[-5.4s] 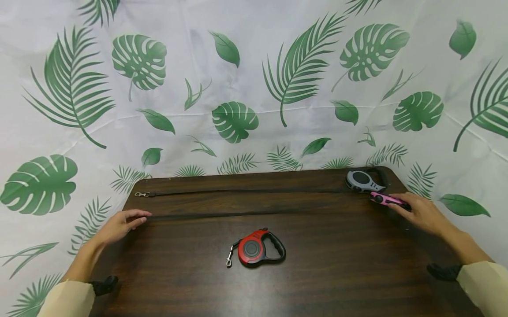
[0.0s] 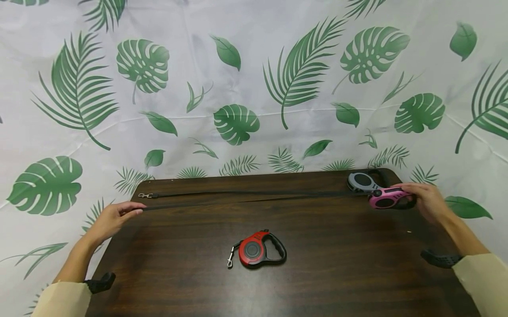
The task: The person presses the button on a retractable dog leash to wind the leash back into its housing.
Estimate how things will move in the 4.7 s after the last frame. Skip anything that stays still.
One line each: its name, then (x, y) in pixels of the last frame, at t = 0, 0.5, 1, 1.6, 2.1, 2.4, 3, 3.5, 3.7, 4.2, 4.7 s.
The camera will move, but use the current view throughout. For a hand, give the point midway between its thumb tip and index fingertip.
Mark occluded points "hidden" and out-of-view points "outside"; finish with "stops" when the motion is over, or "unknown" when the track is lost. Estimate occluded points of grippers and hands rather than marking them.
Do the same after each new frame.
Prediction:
pink retractable dog leash: (390, 199) (381, 199) (372, 197) (367, 198) (362, 199) (357, 199) (352, 199) (344, 198) (341, 198) (336, 200) (330, 199)
left hand: (146, 210) (149, 210) (152, 210) (158, 209) (164, 207) (167, 206) (170, 205) (174, 205) (176, 204) (183, 204) (188, 204)

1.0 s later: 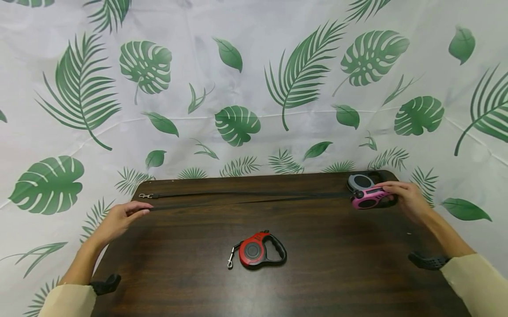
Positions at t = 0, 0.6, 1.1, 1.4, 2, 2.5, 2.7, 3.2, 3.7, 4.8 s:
pink retractable dog leash: (372, 198) (367, 199) (362, 200) (357, 200) (352, 200) (344, 199) (341, 199) (336, 201) (331, 200) (315, 201)
left hand: (153, 210) (159, 209) (165, 208) (168, 207) (171, 205) (175, 205) (177, 205) (184, 204) (189, 205) (201, 204)

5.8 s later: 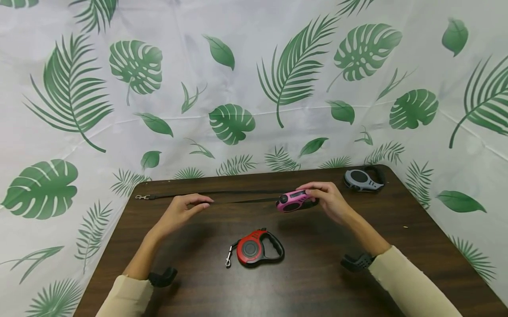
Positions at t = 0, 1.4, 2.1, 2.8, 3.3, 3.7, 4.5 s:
pink retractable dog leash: (296, 202) (282, 206) (273, 207) (264, 208) (262, 209) (261, 209) (258, 210)
left hand: (213, 205) (231, 207) (241, 208) (248, 208) (249, 209) (248, 208) (250, 212)
right hand: (304, 190) (290, 195) (279, 200) (270, 202) (267, 203) (267, 203) (263, 203)

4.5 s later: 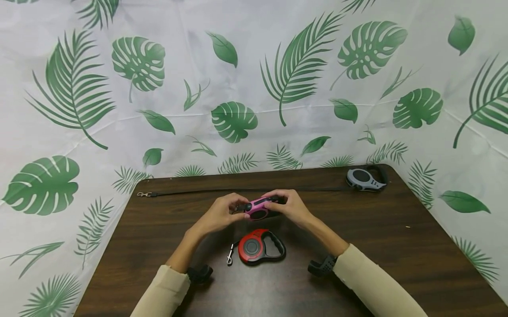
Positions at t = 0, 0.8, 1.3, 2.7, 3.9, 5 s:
left hand: (251, 211) (245, 207) (243, 206) (235, 205) (180, 201) (163, 195)
right hand: (265, 202) (258, 200) (258, 199) (261, 201) (318, 193) (370, 183)

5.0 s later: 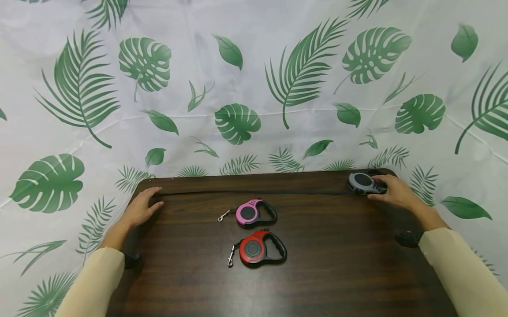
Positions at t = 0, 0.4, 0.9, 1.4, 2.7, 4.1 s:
grey retractable dog leash: (367, 182) (367, 183) (367, 183) (368, 183) (373, 179) (383, 182)
left hand: (166, 195) (167, 196) (166, 197) (163, 198) (159, 203) (147, 200)
right hand: (371, 187) (372, 188) (373, 189) (374, 187) (378, 179) (390, 176)

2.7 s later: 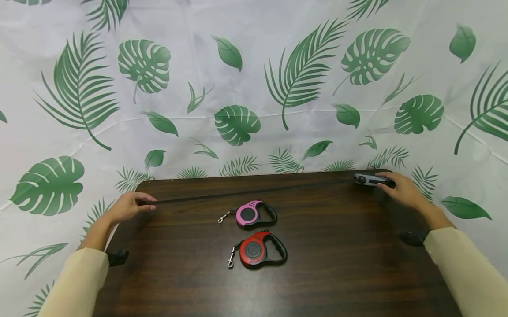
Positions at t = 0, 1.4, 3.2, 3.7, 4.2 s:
grey retractable dog leash: (372, 180) (383, 183) (389, 191) stops
left hand: (159, 205) (147, 202) (140, 205) stops
right hand: (378, 180) (389, 177) unknown

